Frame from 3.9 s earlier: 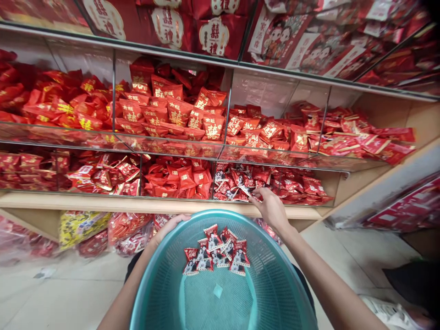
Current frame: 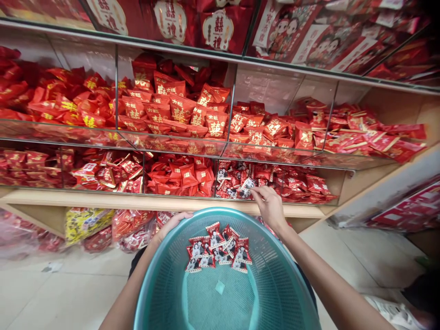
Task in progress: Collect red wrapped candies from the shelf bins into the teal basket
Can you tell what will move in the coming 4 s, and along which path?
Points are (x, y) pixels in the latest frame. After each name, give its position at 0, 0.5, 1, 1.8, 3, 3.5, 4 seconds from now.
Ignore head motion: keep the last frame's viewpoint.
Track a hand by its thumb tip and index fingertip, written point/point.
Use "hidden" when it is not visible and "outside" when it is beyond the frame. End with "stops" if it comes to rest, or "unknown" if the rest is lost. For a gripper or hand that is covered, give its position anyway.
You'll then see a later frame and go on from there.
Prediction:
red candy with cartoon couple: (247, 187) (251, 189) (236, 216) (222, 246) (206, 245) (205, 238) (204, 236)
right hand: (252, 191)/(248, 191) (262, 189)/(259, 190) (245, 235)/(238, 231) (234, 243)/(234, 247) (206, 255)/(214, 262) (200, 250)/(205, 254) (222, 225)/(224, 232)

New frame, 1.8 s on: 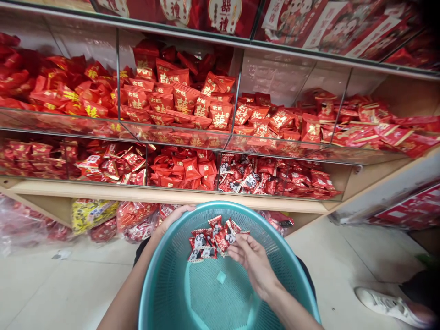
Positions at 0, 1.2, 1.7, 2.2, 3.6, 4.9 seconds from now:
red candy with cartoon couple: (224, 238) (208, 237) (207, 231) stops
red candy with cartoon couple: hidden hidden hidden hidden (248, 187) (222, 224)
right hand: (235, 235)/(236, 240) (208, 247)/(216, 253) (202, 241)/(207, 246) (225, 217)/(226, 224) (245, 198)/(248, 181) (236, 241)/(220, 234)

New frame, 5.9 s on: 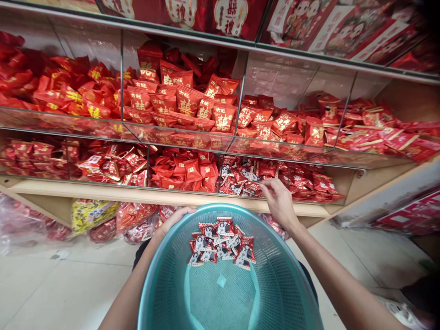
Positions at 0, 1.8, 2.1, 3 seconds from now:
red candy with cartoon couple: (255, 186) (243, 237) (248, 238) (248, 238)
right hand: (261, 185)/(259, 187) (247, 238)/(249, 241) (251, 195)/(250, 197) (248, 188)/(248, 190)

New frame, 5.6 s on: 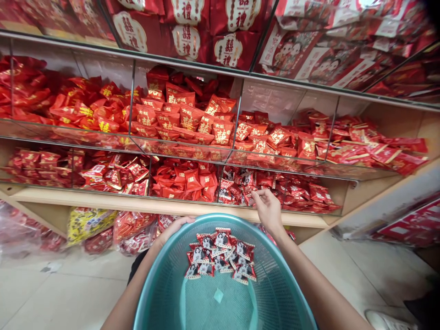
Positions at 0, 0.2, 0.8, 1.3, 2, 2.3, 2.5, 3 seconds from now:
red candy with cartoon couple: (256, 195) (263, 207) (230, 237) (217, 231) (211, 239) stops
right hand: (253, 191)/(255, 196) (257, 202)/(259, 207) (239, 238)/(236, 239) (219, 222)/(219, 227) (219, 223)/(215, 225) (233, 205)/(230, 205) (233, 191)/(232, 188) (232, 181)/(232, 183)

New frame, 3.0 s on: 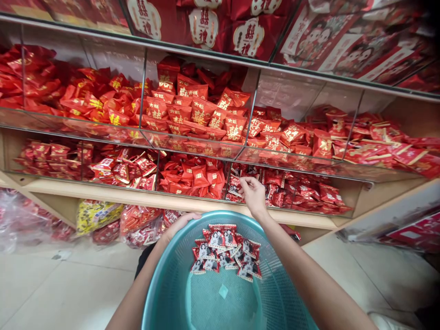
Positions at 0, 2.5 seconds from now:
red candy with cartoon couple: (236, 186) (242, 234)
right hand: (241, 178)/(239, 181) (271, 191)/(271, 194)

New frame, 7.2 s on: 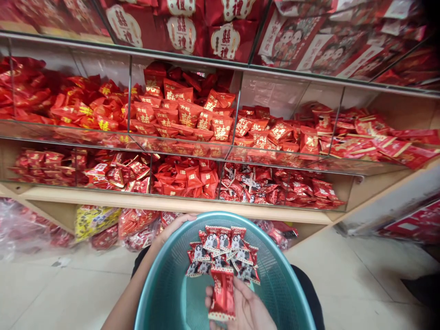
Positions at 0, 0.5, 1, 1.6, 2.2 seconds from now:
red candy with cartoon couple: (222, 293) (219, 307) (230, 239) (226, 236) (227, 240)
right hand: (231, 274)/(216, 284) (224, 285)/(207, 298) (227, 242)/(230, 225) (229, 229)/(229, 216) (229, 247)/(224, 236)

